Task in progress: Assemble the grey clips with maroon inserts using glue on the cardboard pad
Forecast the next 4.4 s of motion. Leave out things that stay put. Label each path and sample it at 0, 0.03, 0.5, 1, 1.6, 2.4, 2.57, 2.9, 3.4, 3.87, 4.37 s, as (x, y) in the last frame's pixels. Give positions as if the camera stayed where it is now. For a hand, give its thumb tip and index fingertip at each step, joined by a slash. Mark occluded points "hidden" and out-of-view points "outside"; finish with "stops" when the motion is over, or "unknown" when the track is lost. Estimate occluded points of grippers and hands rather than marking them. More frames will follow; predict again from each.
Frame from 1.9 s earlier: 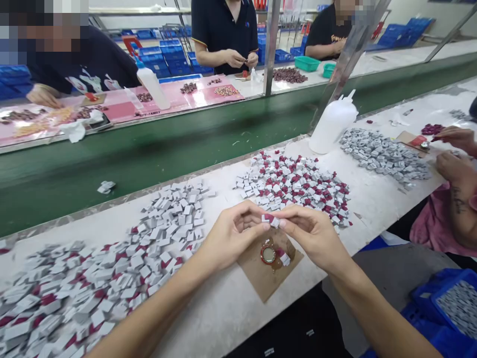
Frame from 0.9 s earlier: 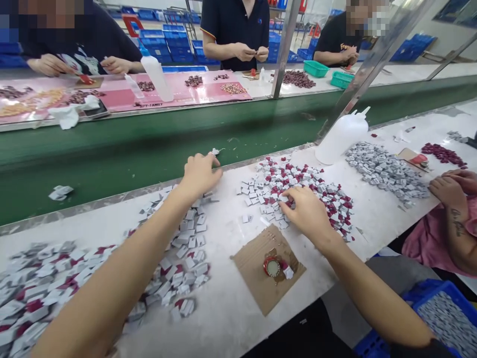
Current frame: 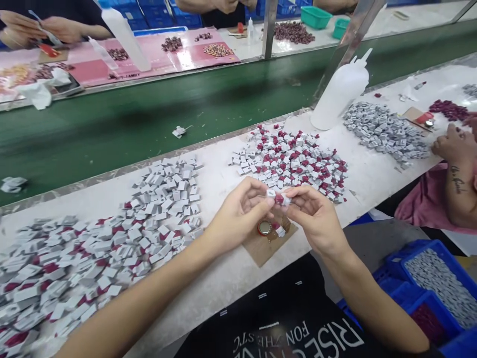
grey clip with maroon insert: (282, 200) (281, 200) (279, 227) (275, 230) (278, 227) (277, 199) (272, 199) (273, 200) (270, 188) (203, 133) (179, 128)
small grey clip: (271, 194) (270, 195) (250, 197) (231, 201) (243, 199) (267, 198) (264, 197) (265, 198) (262, 187) hidden hidden
left hand: (275, 199)/(268, 195) (277, 199)/(270, 195) (258, 198)/(252, 192) (236, 204)/(236, 205) (251, 206)/(244, 198) (283, 206)/(274, 197) (281, 206)/(273, 199) (280, 207)/(272, 201) (276, 196)/(267, 190) (206, 129)/(200, 138) (207, 123)/(187, 136)
right hand: (280, 205)/(287, 198) (280, 206)/(285, 200) (283, 226)/(282, 227) (281, 232)/(278, 232) (282, 225)/(283, 224) (279, 199)/(278, 195) (275, 199)/(273, 195) (275, 201)/(273, 196) (271, 190)/(268, 186) (292, 167)/(290, 166) (302, 159)/(301, 153)

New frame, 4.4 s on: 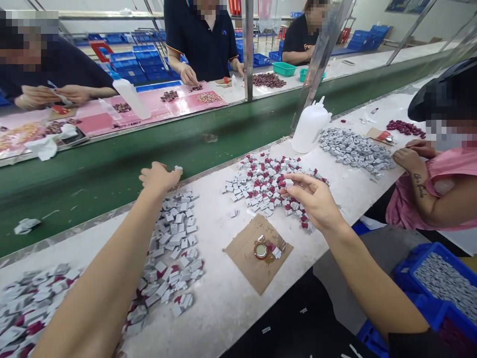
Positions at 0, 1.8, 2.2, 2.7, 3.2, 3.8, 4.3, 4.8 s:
grey clip with maroon insert: (178, 169) (136, 187) (228, 205) (266, 207) (268, 216) (262, 225) (178, 172) (156, 174)
grey clip with maroon insert: (286, 183) (288, 231) (264, 214) (288, 211) (288, 220) (288, 224) hidden hidden
grey clip with maroon insert: hidden (255, 149) (255, 149) (255, 149) (255, 149) (255, 149) (255, 149) (218, 161)
left hand: (203, 162)/(185, 174) (161, 180)/(152, 181) (246, 207)/(237, 198) (266, 210)/(260, 206) (275, 223)/(264, 220) (276, 230)/(263, 227) (184, 176)/(179, 179) (162, 178)/(152, 178)
right hand: (284, 184)/(284, 178) (291, 228)/(285, 230) (242, 215)/(250, 203) (271, 206)/(267, 206) (270, 221)/(266, 213) (267, 229)/(263, 220) (255, 178)/(256, 183) (217, 159)/(218, 155)

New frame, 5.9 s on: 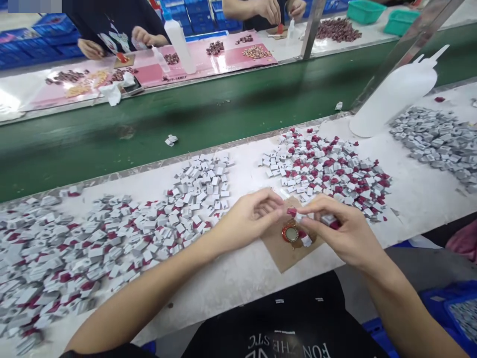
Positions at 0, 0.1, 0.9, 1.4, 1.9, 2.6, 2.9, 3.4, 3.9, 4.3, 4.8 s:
grey clip with maroon insert: (332, 223) (346, 232) (346, 252) (336, 253) hidden hidden hidden hidden hidden hidden hidden
grey clip with maroon insert: (295, 214) (307, 219) (315, 240) (309, 243) (330, 224) (361, 210) (355, 216) (257, 147) (198, 130) (176, 139) (176, 139)
small grey clip: hidden (259, 189) (266, 204) (262, 210) (286, 203) (303, 196) (302, 203) hidden hidden hidden hidden
grey clip with maroon insert: (339, 105) (339, 105) (339, 105) (339, 105) (339, 105) (339, 105) (339, 105) (339, 105) (253, 122) (236, 126) (295, 197)
left hand: (281, 208)/(282, 205) (258, 196)/(259, 190) (265, 207)/(265, 204) (261, 214)/(265, 211) (299, 215)/(278, 201) (316, 206)/(305, 193) (319, 217)/(307, 204) (254, 153)/(250, 152) (201, 139)/(197, 135) (227, 163)/(225, 156) (252, 188)/(255, 184)
right hand: (299, 217)/(296, 214) (312, 223)/(308, 220) (315, 238)/(312, 238) (307, 240)/(303, 240) (321, 217)/(320, 215) (322, 201)/(317, 199) (314, 208)/(311, 206) (329, 164)/(321, 160) (262, 125)/(263, 127) (245, 133)/(238, 130) (304, 201)/(302, 201)

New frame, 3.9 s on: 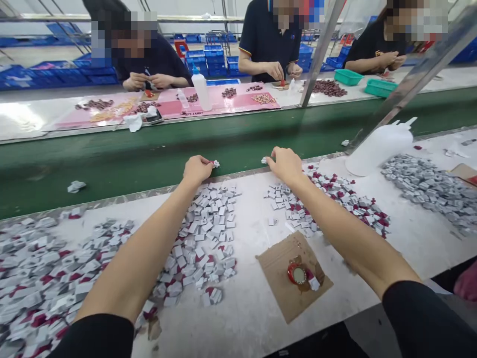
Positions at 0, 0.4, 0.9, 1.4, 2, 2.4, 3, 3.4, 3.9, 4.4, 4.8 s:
grey clip with maroon insert: (215, 163) (197, 172) stops
grey clip with maroon insert: (265, 159) (249, 162) (313, 243) (328, 295) (370, 297) (381, 293) (321, 237) (231, 163) (208, 169) stops
small grey clip: hidden hidden (264, 217) (261, 230) (320, 250) (324, 246) hidden hidden hidden hidden hidden
grey clip with maroon insert: (345, 142) (345, 142) (345, 142) (345, 142) (345, 142) (345, 142) (345, 142) (289, 153) (269, 148) (300, 211) (336, 270)
left hand: (214, 168)/(211, 165) (237, 193)/(235, 186) (262, 221)/(264, 217) (261, 234)/(265, 230) (325, 259)/(322, 248) (336, 257)/(329, 244) (296, 222)/(293, 218) (231, 164)/(227, 162) (245, 164)/(240, 154) (300, 212)/(296, 204) (271, 224)/(278, 218)
right hand: (270, 160)/(271, 161) (255, 165)/(248, 162) (315, 240)/(312, 239) (321, 284)/(317, 289) (339, 261)/(338, 252) (340, 259)/(336, 248) (305, 227)/(303, 204) (291, 155)/(291, 152) (271, 155)/(266, 147) (298, 215)/(305, 211) (339, 271)/(341, 273)

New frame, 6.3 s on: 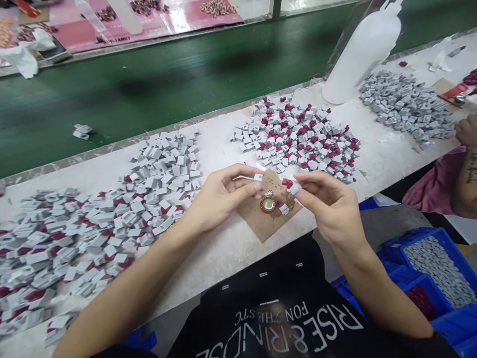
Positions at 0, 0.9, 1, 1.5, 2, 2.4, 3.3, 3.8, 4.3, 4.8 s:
grey clip with maroon insert: (291, 185) (290, 185) (285, 191) (244, 120) (194, 84) (176, 92) (65, 111) stops
small grey clip: (258, 178) (273, 183) (271, 187) hidden hidden hidden hidden hidden hidden hidden
grey clip with maroon insert: hidden (321, 63) (321, 63) (321, 63) hidden hidden (281, 199) (277, 212) (289, 198) (296, 168)
small grey clip: hidden hidden hidden hidden hidden hidden (239, 148) (243, 172) (245, 169) (267, 167)
left hand: (268, 186)/(265, 177) (286, 191)/(280, 184) (286, 195)/(280, 188) (250, 146)/(249, 145) (202, 105)/(199, 102) (185, 108)/(180, 106) (238, 153)/(237, 149) (242, 167)/(248, 162) (254, 176)/(250, 173) (286, 178)/(270, 176)
right hand: (292, 190)/(292, 183) (284, 190)/(283, 182) (282, 194)/(281, 186) (269, 153)/(267, 135) (291, 78)/(291, 71) (282, 73)/(284, 70) (286, 202)/(281, 200) (279, 210)/(275, 210) (287, 197)/(286, 193) (292, 172)/(289, 169)

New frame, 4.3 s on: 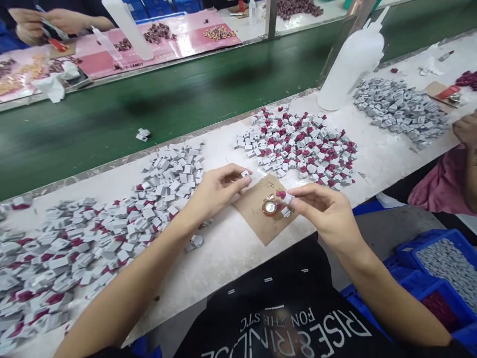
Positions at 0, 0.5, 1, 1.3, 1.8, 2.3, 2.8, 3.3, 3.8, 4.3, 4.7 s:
grey clip with maroon insert: (284, 197) (287, 169) (283, 174) (273, 162) (215, 105) (194, 112) (166, 123) stops
small grey clip: (246, 174) (266, 171) (266, 184) hidden hidden hidden hidden hidden hidden hidden hidden
grey clip with maroon insert: hidden hidden hidden hidden hidden (300, 134) (285, 198) (282, 212) (276, 210) (282, 199) (290, 188)
small grey clip: hidden hidden hidden hidden hidden hidden hidden (207, 179) (211, 178) (222, 182) (237, 194)
left hand: (254, 180)/(252, 178) (283, 180)/(269, 180) (287, 196)/(271, 192) (278, 193)/(268, 197) (217, 122)/(215, 122) (206, 127)/(199, 119) (199, 190)/(204, 184) (202, 183)/(209, 179) (214, 182)/(215, 180) (223, 186)/(222, 185) (240, 195)/(237, 198)
right hand: (286, 198)/(285, 195) (289, 174)/(287, 172) (275, 187)/(274, 183) (270, 180)/(268, 180) (302, 153)/(297, 148) (300, 141)/(296, 137) (284, 198)/(291, 198) (290, 208)/(291, 205) (276, 220)/(275, 208) (284, 201)/(286, 199) (292, 188)/(294, 187)

